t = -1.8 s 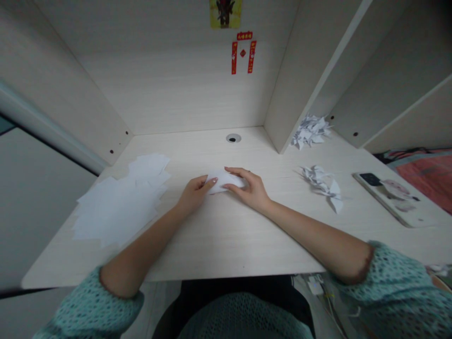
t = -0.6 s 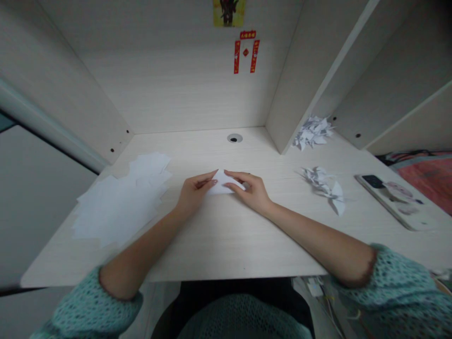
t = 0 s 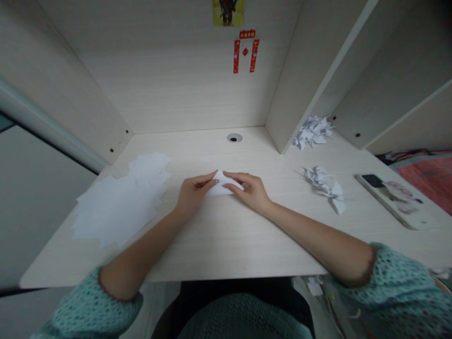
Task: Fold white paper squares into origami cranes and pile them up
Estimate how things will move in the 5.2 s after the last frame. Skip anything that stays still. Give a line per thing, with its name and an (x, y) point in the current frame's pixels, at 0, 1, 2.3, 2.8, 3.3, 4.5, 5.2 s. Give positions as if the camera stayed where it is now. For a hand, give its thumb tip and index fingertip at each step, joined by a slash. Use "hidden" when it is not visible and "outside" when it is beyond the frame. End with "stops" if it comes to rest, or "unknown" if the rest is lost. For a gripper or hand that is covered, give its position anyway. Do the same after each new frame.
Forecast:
left hand: (218, 181)/(218, 173) (208, 173)/(205, 166) (209, 174)/(204, 166) (214, 177)/(212, 172) (222, 182)/(220, 189) (214, 176)/(210, 187) (216, 176)/(217, 179)
right hand: (226, 186)/(223, 174) (227, 184)/(224, 174) (232, 175)/(231, 169) (228, 177)/(230, 179) (224, 186)/(223, 184) (227, 182)/(228, 187) (229, 180)/(234, 189)

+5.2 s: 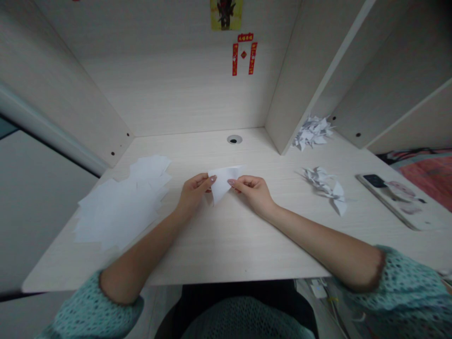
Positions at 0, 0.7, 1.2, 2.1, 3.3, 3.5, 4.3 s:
left hand: (216, 178)/(218, 181) (223, 188)/(223, 191) (222, 187)/(221, 189) (221, 183)/(217, 198) (223, 185)/(221, 191) (222, 185)/(219, 193) (221, 184)/(217, 193)
right hand: (230, 181)/(235, 191) (239, 172)/(240, 181) (237, 172)/(235, 176) (231, 181)/(235, 191) (227, 188)/(236, 199) (225, 191)/(234, 202) (224, 194)/(232, 205)

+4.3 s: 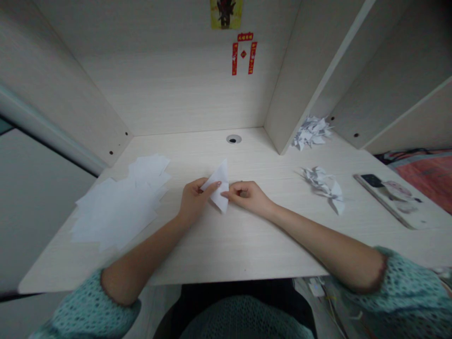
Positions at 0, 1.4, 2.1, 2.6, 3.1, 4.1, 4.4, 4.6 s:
white folded paper square: (220, 186) (213, 179) (201, 171) (214, 182) (215, 188) (216, 187) (215, 187) (220, 176)
left hand: (220, 184)/(216, 193) (211, 177)/(210, 184) (199, 169)/(202, 171) (218, 182)/(220, 183) (214, 178)/(214, 178) (199, 170)/(205, 170) (196, 170)/(202, 167) (195, 167)/(202, 166)
right hand: (223, 194)/(231, 204) (222, 193)/(227, 203) (233, 178)/(229, 182) (232, 180)/(229, 185) (230, 183)/(229, 187) (231, 181)/(230, 186) (232, 181)/(230, 186) (237, 176)/(235, 181)

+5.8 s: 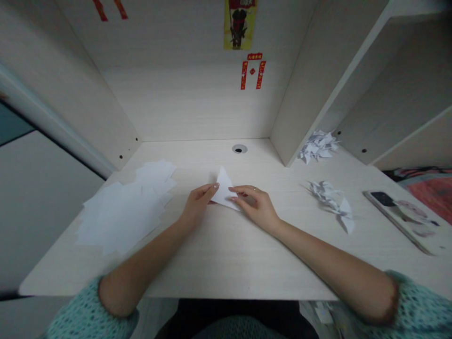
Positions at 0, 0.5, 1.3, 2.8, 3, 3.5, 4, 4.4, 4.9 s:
white folded paper square: (225, 191) (223, 189) (225, 188) (224, 186) (225, 184) (227, 180) (231, 180) (224, 191) (226, 194)
left hand: (220, 187)/(224, 191) (220, 187)/(226, 191) (225, 197)/(225, 188) (208, 181)/(210, 185) (208, 182)/(211, 186) (212, 186)/(213, 190) (216, 188)/(217, 195) (217, 188)/(214, 172) (223, 192)/(219, 182)
right hand: (231, 200)/(229, 190) (232, 202)/(228, 190) (238, 192)/(236, 192) (236, 204)/(233, 185) (237, 200)/(235, 186) (243, 187)/(242, 186) (248, 180)/(248, 184) (241, 190)/(241, 191) (236, 194)/(236, 187)

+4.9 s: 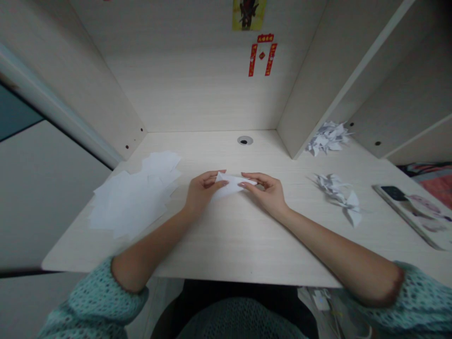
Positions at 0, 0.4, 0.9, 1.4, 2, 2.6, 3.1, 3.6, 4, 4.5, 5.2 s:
left hand: (228, 182)/(224, 172) (225, 179)/(225, 176) (225, 177)/(225, 176) (222, 176)/(224, 174) (223, 177)/(224, 175) (222, 176)/(223, 174) (222, 177)/(223, 174) (223, 178)/(224, 175) (219, 175)/(221, 172) (227, 180)/(229, 178) (224, 175)/(229, 177)
right hand: (241, 185)/(241, 177) (240, 186)/(238, 180) (240, 186)/(239, 181) (241, 186)/(239, 179) (240, 186)/(238, 181) (240, 186)/(238, 182) (240, 186)/(238, 183) (240, 185)/(238, 182) (243, 181)/(241, 173) (233, 189)/(240, 200) (237, 186)/(242, 196)

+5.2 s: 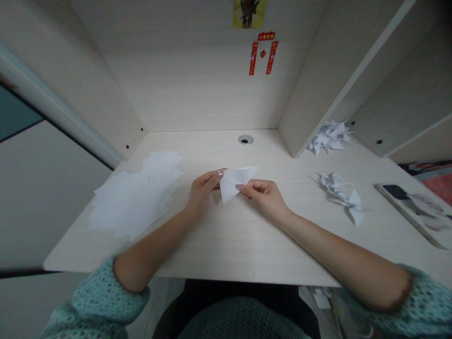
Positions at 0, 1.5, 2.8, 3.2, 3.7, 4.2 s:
white folded paper square: (234, 182) (233, 181) (229, 194) (222, 187) (218, 183) (204, 172)
left hand: (225, 175)/(229, 177) (237, 190)/(238, 190) unknown
right hand: (238, 186)/(242, 196) (242, 181)/(244, 193) (235, 193)/(241, 206) (233, 195)/(235, 204) (236, 196)/(238, 205) (240, 212)/(243, 220)

